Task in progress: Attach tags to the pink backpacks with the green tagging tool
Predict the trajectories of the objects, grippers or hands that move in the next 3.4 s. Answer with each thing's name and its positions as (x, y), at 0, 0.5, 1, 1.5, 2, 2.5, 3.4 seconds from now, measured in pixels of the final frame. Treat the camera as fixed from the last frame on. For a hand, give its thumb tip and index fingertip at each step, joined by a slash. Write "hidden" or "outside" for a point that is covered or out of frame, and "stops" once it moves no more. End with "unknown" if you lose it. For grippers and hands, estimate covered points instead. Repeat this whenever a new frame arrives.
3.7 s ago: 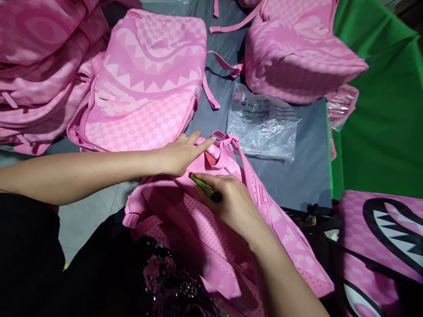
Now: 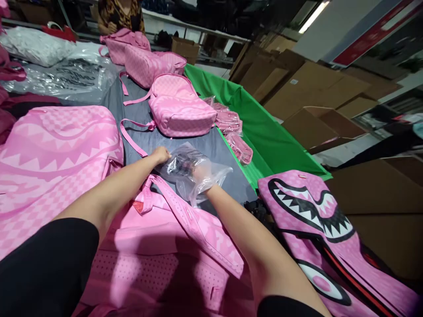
green tagging tool: hidden hidden hidden (229, 188) (227, 214) (218, 300) (143, 234)
pink checkered backpack: (162, 251) (162, 251) (162, 251) (162, 251) (162, 251) (162, 251) (177, 269)
clear plastic bag of tags: (193, 170) (197, 172) (201, 159) (186, 161) (178, 160) stops
black and pink tag: hidden hidden hidden (217, 182) (227, 239) (175, 262) hidden
left hand: (174, 151)/(169, 151) (182, 147)/(180, 149) (193, 123)/(193, 123) (176, 154)/(174, 147) (233, 252)/(218, 225) (169, 277)/(159, 262) (110, 260)/(109, 239)

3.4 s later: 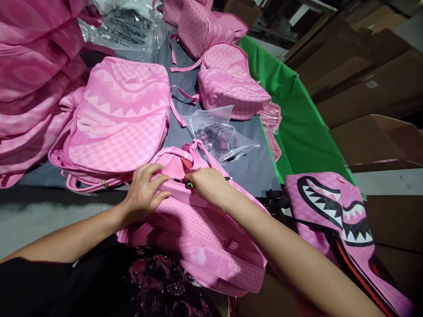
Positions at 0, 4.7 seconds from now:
green tagging tool: (189, 184) (204, 182)
pink checkered backpack: (195, 225) (244, 65)
pink shark-mouth backpack: (118, 119) (150, 189)
left hand: (170, 191)/(171, 177) (138, 236)/(143, 217)
right hand: (192, 183)/(186, 184) (196, 186)/(198, 182)

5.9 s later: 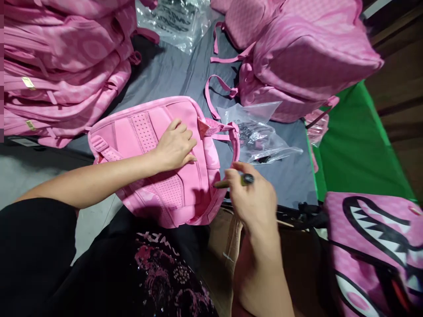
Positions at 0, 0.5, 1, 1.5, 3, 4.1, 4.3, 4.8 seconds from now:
green tagging tool: (238, 180) (226, 158) (221, 158) (222, 158) (203, 186) (196, 174) (195, 170) (196, 168)
pink shark-mouth backpack: (155, 158) (153, 154) (152, 153) (154, 153) (184, 219) (182, 195) (179, 194) (178, 188)
left hand: (195, 159)/(188, 147) (194, 160)/(190, 158) (193, 159)/(190, 158) (193, 159)/(190, 157) (182, 162)/(181, 161) (181, 160)/(199, 127) (179, 160)/(199, 126) (181, 155)/(196, 128)
right hand: (221, 165)/(228, 165) (211, 149)/(214, 156) (204, 151)/(208, 156) (206, 151)/(209, 156) (197, 175)/(195, 161) (185, 178)/(183, 167) (188, 170)/(186, 168) (190, 171)/(182, 166)

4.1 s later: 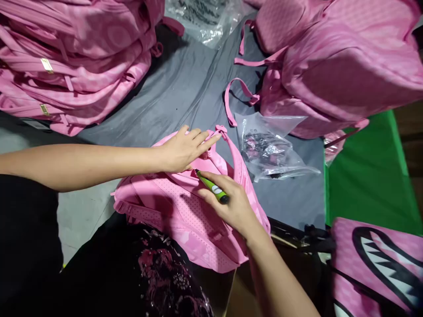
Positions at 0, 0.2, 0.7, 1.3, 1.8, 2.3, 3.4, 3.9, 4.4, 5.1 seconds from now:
green tagging tool: (213, 187) (211, 182) (211, 179) (207, 176) (208, 177) (208, 178) (175, 181) (169, 172) stops
pink shark-mouth backpack: (192, 204) (189, 202) (188, 196) (187, 197) (188, 196) (183, 197) (190, 200) (189, 194) stops
left hand: (195, 167)/(221, 135) (193, 166)/(221, 135) (195, 161)/(216, 135) (196, 162)/(215, 137) (197, 161)/(214, 138) (176, 165)/(205, 128) (154, 156)/(183, 134) (151, 157)/(183, 131) stops
right hand: (200, 189)/(198, 176) (204, 181)/(201, 177) (204, 180)/(196, 174) (207, 180)/(192, 176) (208, 180)/(192, 176) (201, 179)/(193, 171) (170, 183)/(162, 174) (165, 175)/(159, 165) (165, 172)/(157, 163) (166, 172)/(159, 162)

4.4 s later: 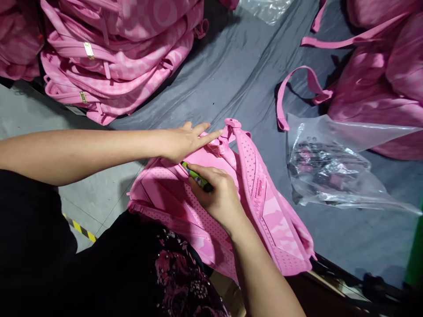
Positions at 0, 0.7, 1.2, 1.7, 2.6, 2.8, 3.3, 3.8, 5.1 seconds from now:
green tagging tool: (197, 176) (201, 177) (200, 178) (201, 176) (370, 206) (376, 210) outside (315, 281) (192, 160)
pink shark-mouth backpack: (217, 204) (218, 205) (221, 205) (223, 204) (206, 204) (207, 203) (230, 224) (212, 226) (205, 209)
black and pink tag: hidden hidden hidden hidden hidden (342, 205) outside hidden hidden
left hand: (181, 157)/(222, 133) (182, 155)/(223, 131) (182, 153)/(227, 128) (181, 154)/(223, 130) (188, 151)/(216, 128) (189, 149)/(215, 128) (242, 155)/(259, 130) (244, 196)/(240, 200) (170, 167)/(164, 144)
right hand: (195, 180)/(187, 168) (196, 179)/(189, 167) (196, 178)/(185, 168) (196, 177)/(187, 166) (353, 194)/(349, 200) (355, 196)/(348, 198) outside (310, 244)/(295, 222) (190, 158)/(185, 159)

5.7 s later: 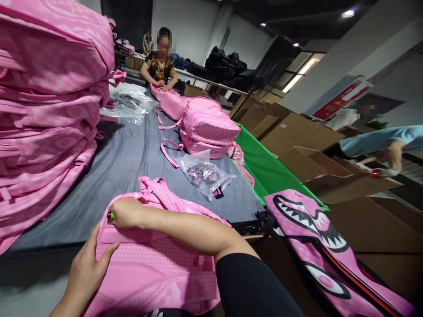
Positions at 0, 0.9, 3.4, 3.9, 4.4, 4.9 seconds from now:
green tagging tool: (112, 215) (142, 202) hidden (212, 187) (213, 225) (187, 234)
pink shark-mouth backpack: (162, 255) (159, 256) (230, 113) stops
pink shark-mouth backpack: (53, 44) (53, 44) (38, 4) (157, 47) (150, 231) (147, 231)
left hand: (112, 241)/(102, 221) (111, 239)/(99, 222) (93, 30)/(81, 31) outside (124, 272)/(123, 243) (163, 267)/(169, 250)

